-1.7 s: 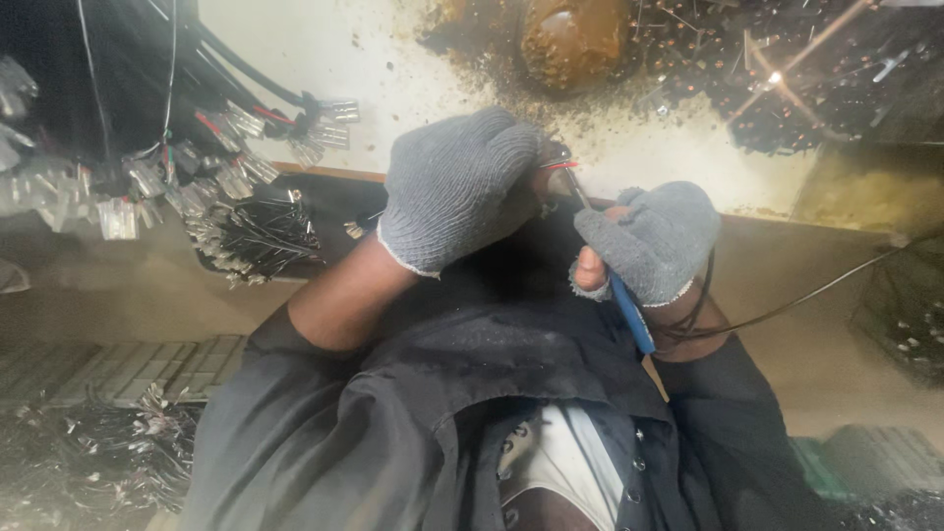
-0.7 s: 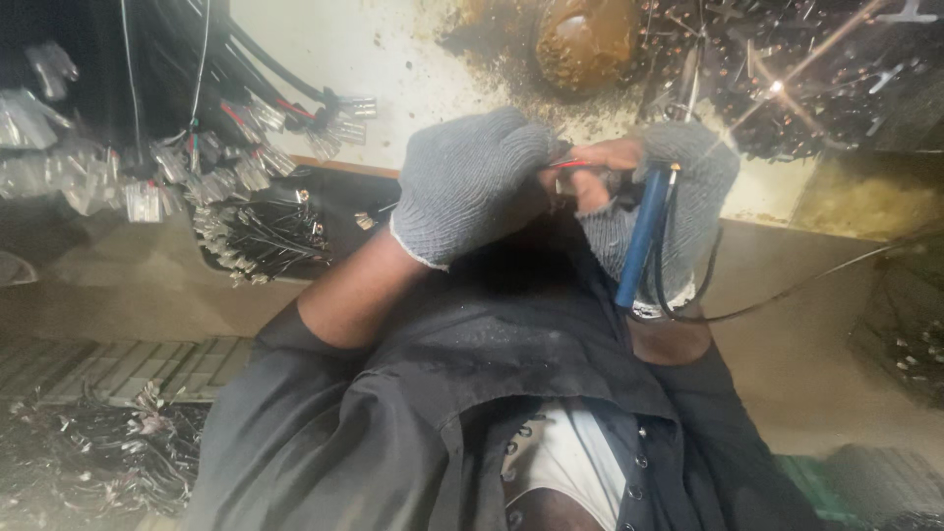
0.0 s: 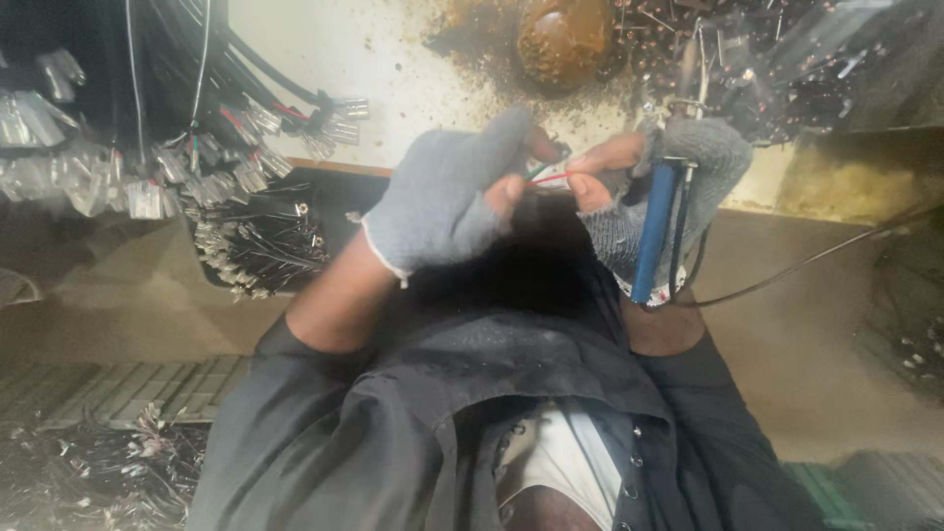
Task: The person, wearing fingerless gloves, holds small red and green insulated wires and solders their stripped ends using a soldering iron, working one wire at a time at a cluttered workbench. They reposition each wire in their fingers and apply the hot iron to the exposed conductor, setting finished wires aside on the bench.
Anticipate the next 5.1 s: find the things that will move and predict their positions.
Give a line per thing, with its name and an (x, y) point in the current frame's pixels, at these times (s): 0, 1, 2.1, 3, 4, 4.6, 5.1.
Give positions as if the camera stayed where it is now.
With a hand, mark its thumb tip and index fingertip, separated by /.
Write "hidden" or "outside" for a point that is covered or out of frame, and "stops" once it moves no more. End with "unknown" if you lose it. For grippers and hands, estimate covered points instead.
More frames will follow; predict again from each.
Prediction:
blue-handled soldering iron: (667, 170) (663, 186) (669, 173) (593, 184) (603, 195) (583, 256) (582, 247)
black cable with red and green wires: (537, 177) (529, 181) (491, 65) (520, 167) (523, 157) (527, 154) (530, 155)
small round black connector: (558, 150) (546, 116) outside (528, 142) (532, 141) stops
left hand: (534, 185)/(540, 152) (545, 198)/(528, 188) (525, 73)/(501, 70) (521, 185)/(510, 182) (531, 157)/(511, 153) (525, 165)/(507, 157) (525, 163)/(513, 145)
right hand: (574, 173)/(596, 163) (577, 182)/(595, 179) (582, 157)/(589, 161) (545, 166)/(545, 148) (537, 202)/(555, 148) (559, 231)/(569, 219) (556, 226)/(555, 211)

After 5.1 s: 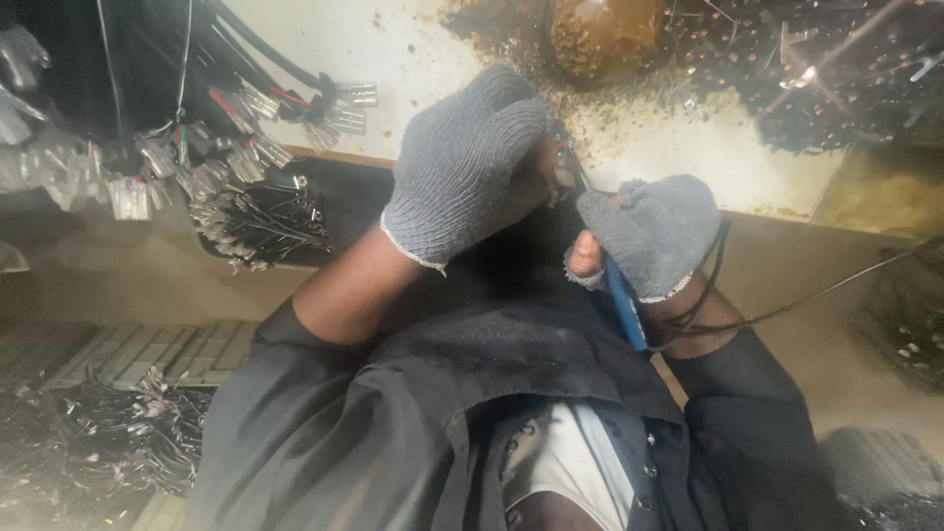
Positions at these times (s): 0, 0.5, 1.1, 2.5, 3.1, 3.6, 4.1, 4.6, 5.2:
blue-handled soldering iron: (605, 248) (608, 253) (641, 240) (773, 151) (671, 201) (658, 176) (705, 193) (674, 183) (713, 177)
black cable with red and green wires: hidden hidden hidden hidden hidden hidden (400, 95) (557, 198) (557, 191)
small round black connector: hidden hidden hidden hidden (591, 184) (565, 154) (575, 146) stops
right hand: (578, 224)/(577, 208) (582, 232)/(585, 227) (591, 230)/(612, 203) (741, 100)/(775, 86) (574, 198)/(599, 166) (583, 154)/(599, 141) (608, 169)/(626, 152) (573, 189)/(582, 181) (594, 193)/(608, 185)

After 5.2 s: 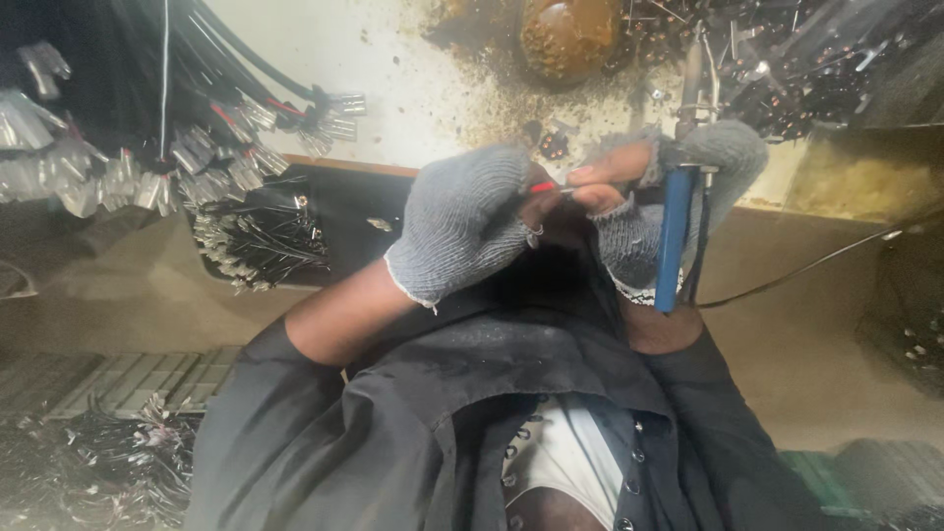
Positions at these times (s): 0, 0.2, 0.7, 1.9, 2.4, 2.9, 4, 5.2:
blue-handled soldering iron: (683, 170) (675, 172) (673, 193) (673, 196) (613, 239) (608, 240) (596, 251) (629, 215)
black cable with red and green wires: (537, 189) (526, 187) (512, 214) (536, 156) (536, 160) (538, 165) (539, 165) (541, 173)
left hand: (552, 201)/(536, 188) (547, 198)/(530, 186) (543, 181)/(526, 190) (530, 158)/(520, 148) (522, 161)/(526, 147) (534, 167)/(524, 151) (538, 176)/(527, 150) (523, 167)/(521, 155)
right hand: (573, 190)/(586, 183) (575, 186)/(588, 180) (570, 189)/(598, 176) (614, 191)/(615, 150) (575, 231)/(589, 203) (576, 222)/(582, 204) (568, 232)/(581, 209) (581, 200)/(592, 173)

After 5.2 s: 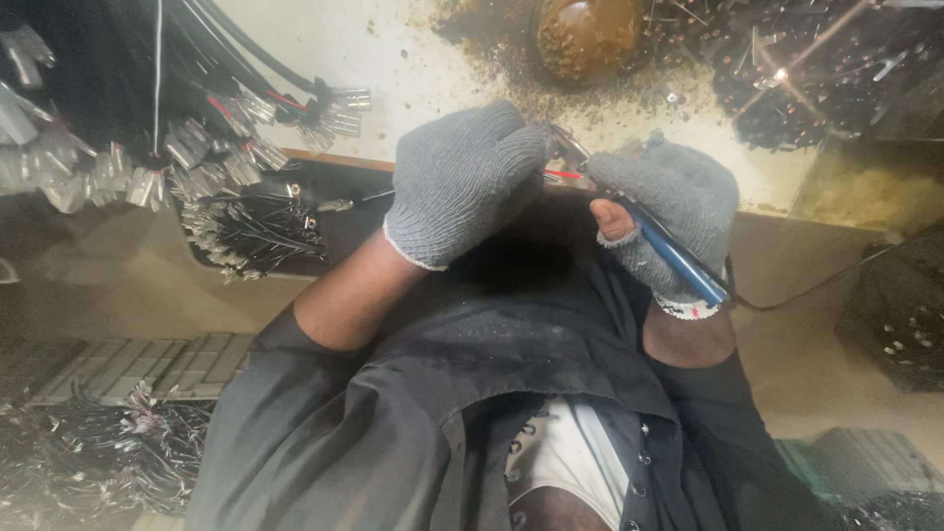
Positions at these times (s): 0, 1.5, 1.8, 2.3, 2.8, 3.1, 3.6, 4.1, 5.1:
blue-handled soldering iron: (637, 218) (671, 187) (673, 196) (706, 169) (700, 172) (698, 201) (608, 181) (620, 182) (605, 248)
black cable with red and green wires: (549, 173) (527, 187) (526, 189) (489, 63) (478, 78) (523, 216) (521, 174) (527, 160) (539, 152)
small round black connector: (555, 140) (553, 116) (545, 109) outside outside (588, 164) (541, 141) stops
left hand: (530, 166)/(530, 154) (548, 201)/(539, 177) (550, 198)/(534, 189) (528, 69)/(506, 62) (532, 86)/(504, 88) (558, 252)/(533, 237) (532, 184)/(516, 173) (539, 149)/(526, 152) (531, 150)/(530, 143)
right hand: (590, 201)/(601, 174) (576, 199)/(588, 193) (578, 197)/(597, 187) (613, 146)/(632, 156) (607, 147)/(624, 144) (582, 198)/(612, 152) (555, 153)/(557, 136) (568, 160)/(578, 133) (565, 230)/(577, 211)

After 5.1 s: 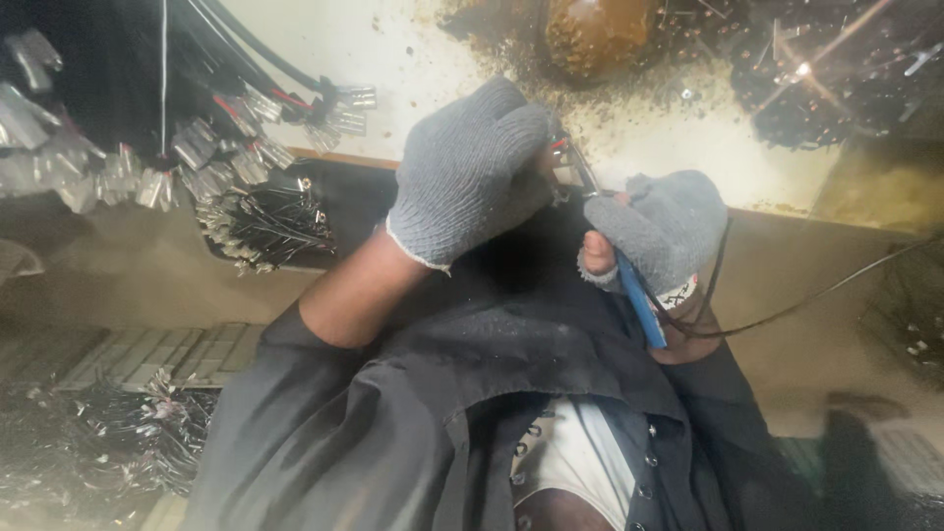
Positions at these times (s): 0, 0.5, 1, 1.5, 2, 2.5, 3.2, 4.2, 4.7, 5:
blue-handled soldering iron: (617, 248) (611, 253) (625, 246) (616, 253) (622, 249) (629, 260) (743, 83) (655, 159) (617, 163) (622, 168)
black cable with red and green wires: (550, 149) (552, 151) (551, 150) (552, 150) (545, 149) (534, 153) (542, 149) (550, 140) (469, 192) hidden
small round black connector: (558, 137) (561, 144) (560, 143) (562, 142) (559, 139) (561, 142) (563, 137) (569, 135) (527, 160) hidden
left hand: (541, 147)/(540, 140) (550, 173)/(539, 146) (548, 167)/(545, 141) (553, 167)/(546, 142) (546, 143)/(544, 139) (554, 146)/(532, 148) (557, 141)/(545, 136) (543, 144)/(550, 126) (432, 214)/(432, 194) unknown
right hand: (576, 229)/(589, 209) (579, 229)/(590, 208) (584, 228)/(597, 202) (587, 232)/(599, 208) (587, 229)/(594, 208) (594, 234)/(599, 212) (664, 49)/(715, 33) (606, 137)/(630, 129) (609, 143)/(601, 141) (606, 148)/(599, 167)

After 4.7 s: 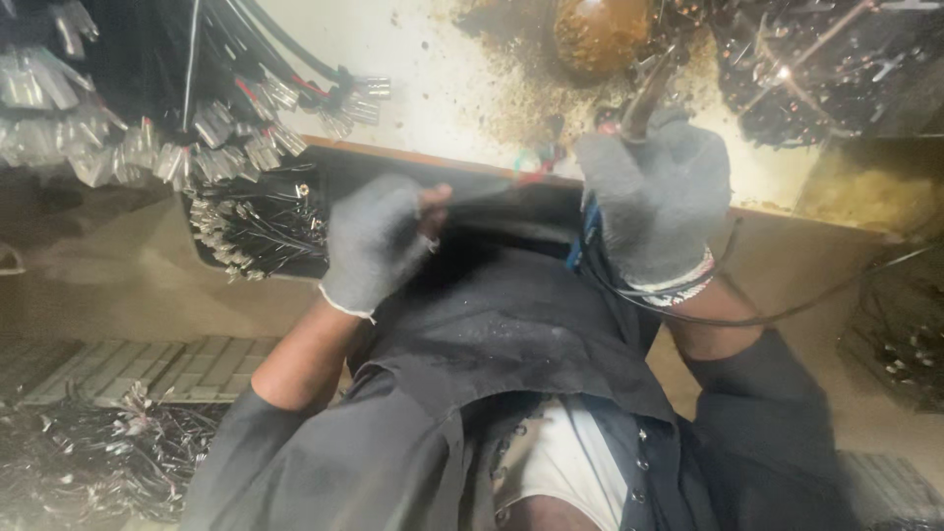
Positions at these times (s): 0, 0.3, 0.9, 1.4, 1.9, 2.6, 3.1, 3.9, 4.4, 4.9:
blue-handled soldering iron: (615, 162) (619, 168) (641, 162) (639, 157) (643, 158) (740, 185) (690, 182) (681, 181) (678, 181) (658, 168)
black cable with red and green wires: hidden hidden hidden hidden hidden (528, 197) (562, 192) (553, 187) (542, 191) (522, 50)
small round black connector: hidden (604, 119) (597, 123) (598, 122) (596, 128) (581, 147) stops
right hand: (608, 144)/(600, 142) (605, 149)/(598, 167) (587, 143)/(608, 131) (579, 145)/(616, 135) (607, 131)/(616, 134) (628, 178)/(634, 163) (584, 187)/(594, 181) (584, 195)/(592, 191) (573, 189)/(579, 181) (595, 145)/(606, 124)

